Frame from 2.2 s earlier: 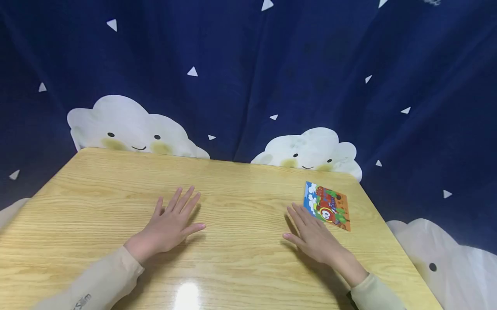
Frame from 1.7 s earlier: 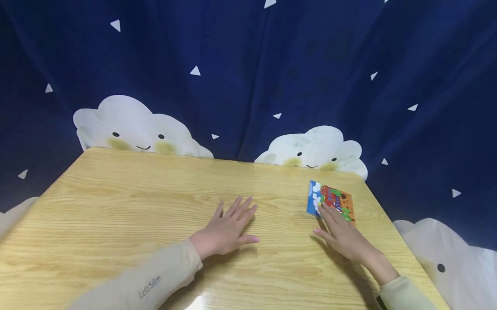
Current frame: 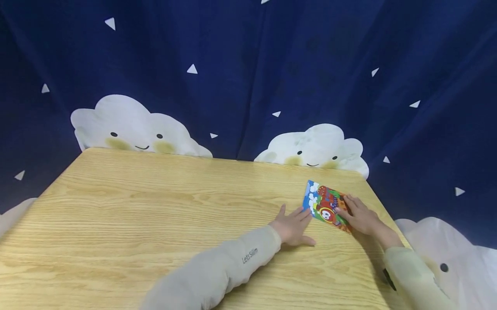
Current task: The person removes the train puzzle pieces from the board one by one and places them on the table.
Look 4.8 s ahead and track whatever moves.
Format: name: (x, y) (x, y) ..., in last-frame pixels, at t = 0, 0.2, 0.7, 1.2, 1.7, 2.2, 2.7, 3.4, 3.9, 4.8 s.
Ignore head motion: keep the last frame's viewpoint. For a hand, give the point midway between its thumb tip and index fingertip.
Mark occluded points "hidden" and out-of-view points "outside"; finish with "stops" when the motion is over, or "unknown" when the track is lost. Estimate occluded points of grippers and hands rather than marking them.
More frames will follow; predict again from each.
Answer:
train puzzle board: (327, 207) (324, 207) (309, 210) (295, 214) (282, 215) (265, 215) (252, 216) (240, 218) (238, 221) (236, 224)
corner puzzle piece with cloud and red train roof: (316, 189) (314, 189) (304, 191) (292, 194) (283, 195) (271, 198) (263, 200) (255, 205) (253, 207) (252, 209)
edge puzzle piece with cloud and blue sky: (313, 197) (310, 197) (298, 198) (285, 201) (273, 201) (259, 201) (249, 201) (241, 204) (238, 205) (237, 208)
corner puzzle piece with sky and train chimney: (312, 207) (309, 206) (294, 208) (278, 208) (263, 208) (248, 204) (236, 202) (227, 204) (224, 205) (222, 208)
red puzzle piece with blue windows and green treetop: (328, 195) (326, 196) (316, 200) (303, 203) (293, 206) (277, 210) (266, 214) (256, 218) (254, 221) (253, 224)
red center puzzle piece with train wheels: (328, 206) (324, 206) (310, 209) (296, 213) (282, 214) (265, 214) (252, 215) (240, 218) (238, 221) (236, 224)
right hand: (342, 203) (340, 205) (331, 210) (321, 216) (311, 222) (293, 232) (279, 241) (267, 251) (264, 256) (264, 254)

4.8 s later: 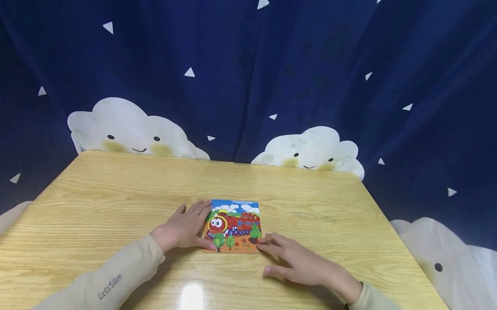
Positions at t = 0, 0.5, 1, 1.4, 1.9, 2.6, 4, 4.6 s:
corner puzzle piece with cloud and red train roof: (249, 211) (250, 211) (250, 211) (250, 210) (250, 211) (257, 210) (335, 216) (338, 217)
left hand: (217, 225) (239, 232) (246, 238) stops
right hand: (261, 256) (261, 216) (259, 203) (259, 201) (255, 203) (260, 207) (337, 214) (342, 216)

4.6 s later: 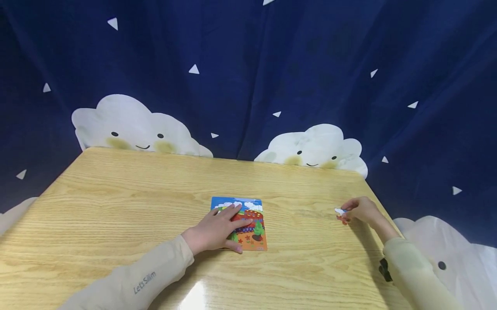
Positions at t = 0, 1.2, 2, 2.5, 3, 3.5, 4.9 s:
edge puzzle piece with cloud and blue sky: (238, 205) (238, 205) (238, 205) (237, 205) (239, 206) (262, 202) (318, 210)
left hand: (249, 236) (240, 232) unknown
right hand: (346, 214) (278, 201) (250, 200) (244, 201) (243, 204) (268, 200) (324, 211)

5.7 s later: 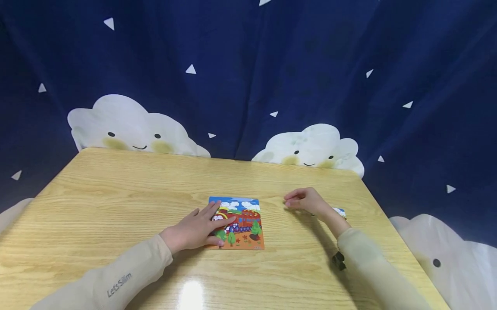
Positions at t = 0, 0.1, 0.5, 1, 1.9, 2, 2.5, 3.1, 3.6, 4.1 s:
corner puzzle piece with sky and train chimney: (222, 206) (222, 206) (222, 206) (222, 206) (222, 207) (223, 204) (270, 197) (294, 207) (296, 209) hidden
right hand: (288, 202) (276, 201) (239, 201) (227, 201) (226, 200) (229, 198) (275, 191) (297, 201) (299, 201) (274, 207)

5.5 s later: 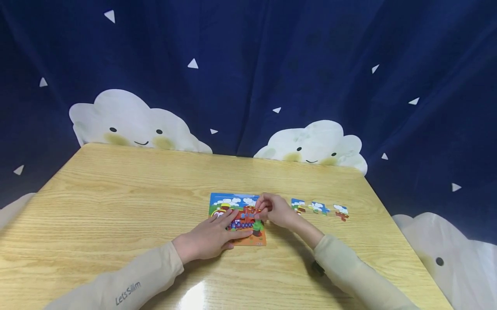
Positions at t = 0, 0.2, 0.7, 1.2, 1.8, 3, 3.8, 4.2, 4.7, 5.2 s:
red puzzle piece with blue windows and green treetop: (252, 217) (253, 216) (284, 223) (319, 227) (345, 229) stops
right hand: (258, 213) (263, 213) (290, 219) (327, 225) (352, 227) (328, 215) (251, 210) (247, 210) (246, 208) (238, 211)

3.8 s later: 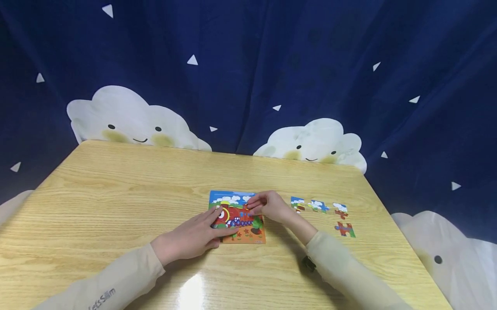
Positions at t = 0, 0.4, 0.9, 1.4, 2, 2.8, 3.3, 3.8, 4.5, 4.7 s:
red center puzzle piece with train wheels: (236, 216) (236, 216) (236, 215) (236, 216) (236, 215) (239, 214) (266, 217) (304, 221) (324, 226) (324, 226)
right hand: (251, 208) (246, 208) (245, 206) (237, 210) (238, 211) (244, 204) (271, 209) (306, 213) (326, 218) (326, 219)

